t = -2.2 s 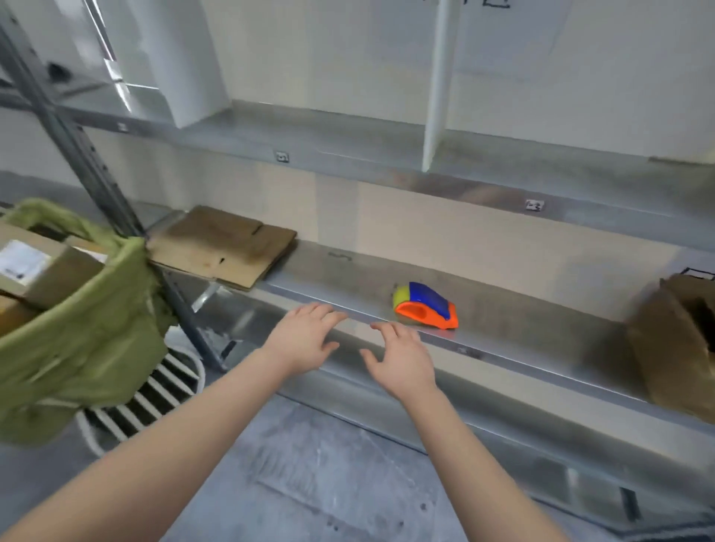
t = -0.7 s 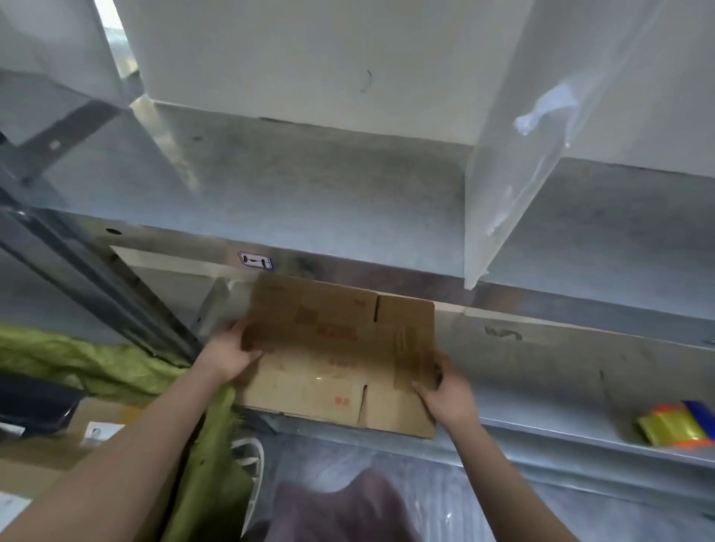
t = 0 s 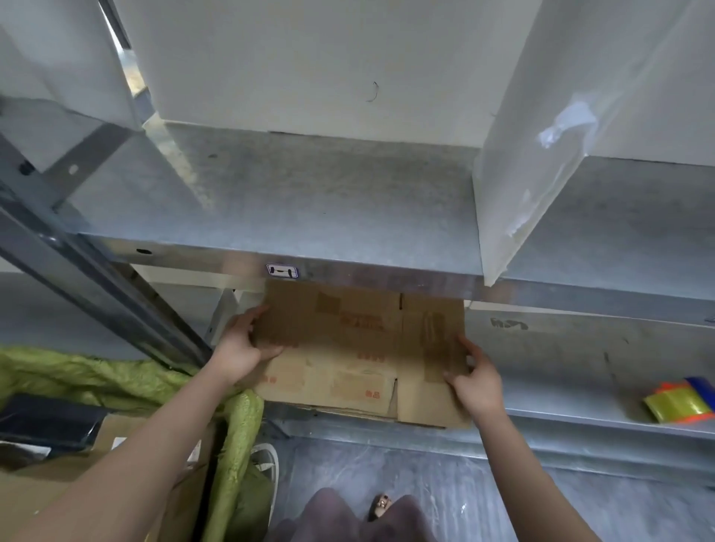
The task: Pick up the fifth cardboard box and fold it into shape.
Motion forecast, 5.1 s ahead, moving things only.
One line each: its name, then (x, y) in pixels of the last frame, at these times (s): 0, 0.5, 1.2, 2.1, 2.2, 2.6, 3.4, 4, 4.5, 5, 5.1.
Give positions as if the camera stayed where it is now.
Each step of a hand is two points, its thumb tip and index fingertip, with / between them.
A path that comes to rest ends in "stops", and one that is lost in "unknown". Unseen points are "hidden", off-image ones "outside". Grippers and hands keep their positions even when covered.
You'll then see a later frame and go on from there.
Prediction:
brown cardboard box with red print: (361, 353) (420, 358) outside outside outside outside outside outside outside outside outside
left hand: (284, 350)/(269, 308) (334, 348)/(317, 300) (643, 455)/(608, 387) outside outside outside outside outside outside outside outside
right hand: (445, 372)/(460, 335) (500, 382)/(525, 342) outside outside outside outside outside outside outside outside outside

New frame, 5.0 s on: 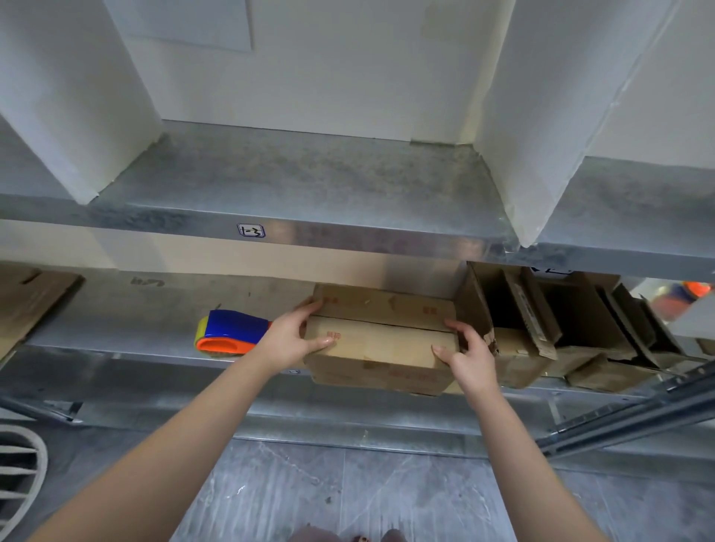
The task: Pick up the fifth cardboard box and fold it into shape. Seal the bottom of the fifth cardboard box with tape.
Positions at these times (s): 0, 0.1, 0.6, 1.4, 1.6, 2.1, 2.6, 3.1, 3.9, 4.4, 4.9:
blue and orange tape dispenser: (234, 333) (234, 333) (234, 333) (234, 333) (234, 333) (234, 333) (236, 333) (211, 332) (201, 336) (200, 330) (208, 325)
left hand: (332, 337)/(321, 297) (334, 334)/(323, 295) (330, 317)/(322, 291) (338, 333)/(344, 300) (325, 343)/(331, 308) (207, 350)/(218, 322) (222, 343)/(235, 307) (194, 339)/(211, 311) (174, 344)/(192, 315) (175, 342)/(193, 308) (177, 335)/(196, 301)
right hand: (434, 345)/(443, 321) (434, 342)/(443, 319) (424, 321)/(436, 302) (423, 330)/(429, 303) (382, 333)/(383, 303) (239, 348)/(243, 316) (257, 363)/(271, 335) (261, 358)/(276, 334) (248, 336)/(240, 334) (251, 341)/(250, 333) (267, 338)/(253, 340)

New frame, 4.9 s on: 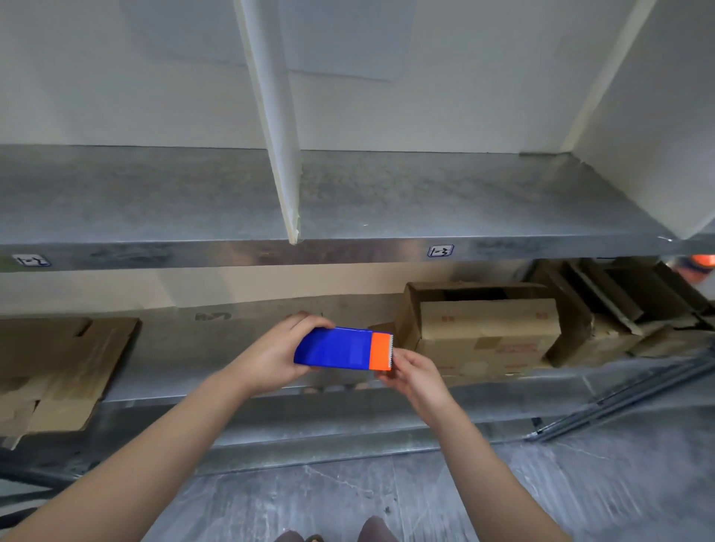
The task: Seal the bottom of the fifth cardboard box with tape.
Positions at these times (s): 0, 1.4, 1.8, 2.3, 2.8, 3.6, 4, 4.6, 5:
brown cardboard box with red print: (478, 331) (478, 331) (478, 331) (478, 331) (437, 333) (454, 325) (456, 330) (444, 327) (436, 325)
blue and orange tape dispenser: (341, 349) (463, 292) (457, 282) (439, 292) (408, 296) (414, 295) (403, 299) (331, 312) (294, 302)
left hand: (315, 364)/(331, 326) (454, 319)/(461, 269) (454, 297)/(456, 268) (434, 300)/(436, 280) (405, 304)/(409, 271) (409, 303)/(424, 277) (396, 312)/(400, 275) (317, 335)/(332, 286) (282, 321)/(296, 280)
right hand: (391, 353)/(378, 357) (571, 296)/(561, 298) (581, 293)/(573, 291) (555, 297)/(543, 303) (508, 307)/(501, 303) (496, 323)/(490, 312) (476, 335)/(477, 297) stops

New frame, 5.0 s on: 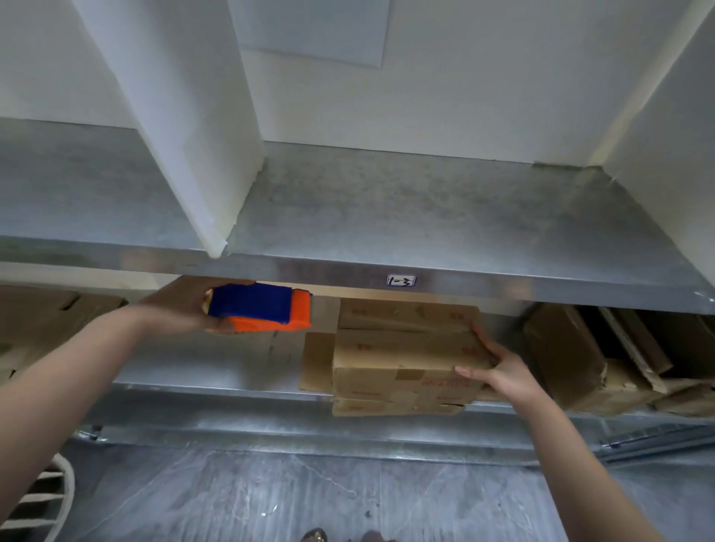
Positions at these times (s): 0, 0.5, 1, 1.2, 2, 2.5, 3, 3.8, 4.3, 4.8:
blue and orange tape dispenser: (258, 307) (273, 323) (302, 320) (304, 321) (293, 336) (299, 326) (295, 353) (263, 349) (249, 349) (249, 349)
left hand: (241, 328)/(260, 285) (250, 336)/(275, 302) (279, 334)/(299, 297) (283, 329)/(304, 296) (290, 343)/(291, 308) (286, 341)/(297, 303) (289, 366)/(297, 336) (252, 360)/(263, 326) (364, 345)/(363, 312) (382, 357)/(371, 324)
right hand: (456, 368)/(467, 321) (449, 368)/(464, 322) (453, 365)/(467, 320) (454, 366)/(467, 320) (454, 366)/(469, 320) (453, 367)/(468, 320) (454, 365)/(468, 322) (453, 365)/(466, 322) (448, 367)/(474, 325) (439, 355)/(451, 326)

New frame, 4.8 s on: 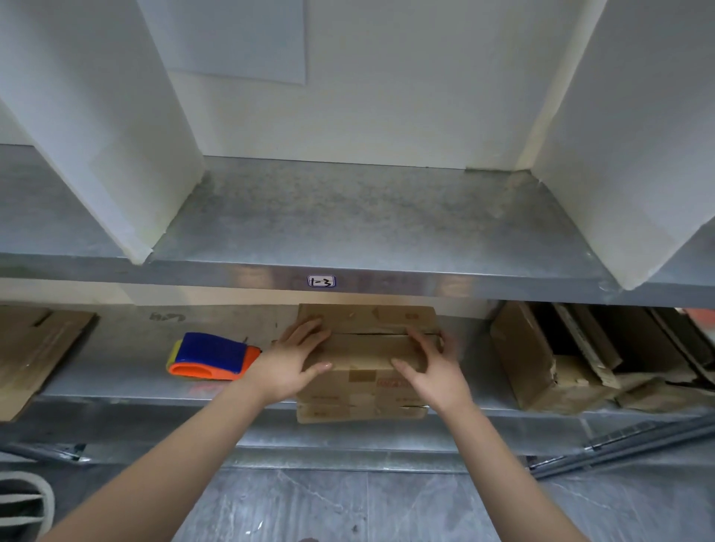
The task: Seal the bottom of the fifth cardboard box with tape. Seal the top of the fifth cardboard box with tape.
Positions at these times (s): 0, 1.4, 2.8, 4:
brown cardboard box with red print: (364, 359) (337, 393) (347, 380) (343, 386)
left hand: (332, 360)/(328, 329) (276, 435)/(287, 366) (318, 439)/(321, 371) (300, 456)/(299, 377)
right hand: (393, 357)/(407, 329) (365, 368)/(386, 327) (349, 449)/(371, 369) (342, 431)/(351, 382)

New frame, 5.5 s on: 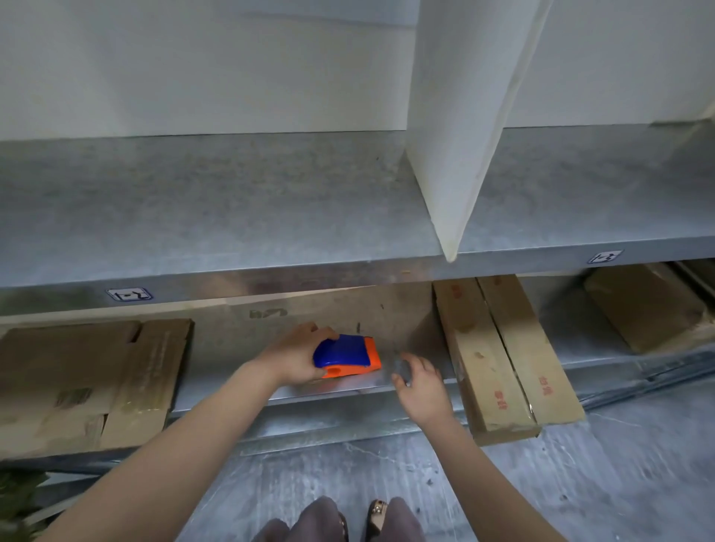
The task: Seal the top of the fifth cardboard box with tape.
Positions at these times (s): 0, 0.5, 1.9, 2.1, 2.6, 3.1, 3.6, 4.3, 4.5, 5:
brown cardboard box with red print: (505, 358) (505, 358) (505, 358) (505, 358) (505, 358) (505, 358) (505, 358) (507, 331) (503, 332) (499, 330)
blue and orange tape dispenser: (345, 355) (320, 362) (410, 405) (387, 433) (423, 456) (438, 440) (444, 431) (439, 439) (429, 430) (405, 416)
left hand: (329, 370)/(336, 336) (303, 381)/(312, 344) (373, 440)/(392, 387) (356, 475)/(370, 416) (387, 491)/(409, 438) (410, 467)/(428, 422) (425, 455)/(428, 399) (414, 472)/(425, 422) (400, 461)/(414, 408) (379, 436)/(400, 387)
right hand: (395, 373)/(402, 351) (390, 374)/(393, 358) (510, 377)/(502, 386) (602, 367)/(596, 386) (619, 395)/(609, 411) (575, 394)/(565, 402) (569, 410)/(569, 397) (541, 393)/(548, 355) (539, 395)/(544, 358) (537, 393)/(539, 355)

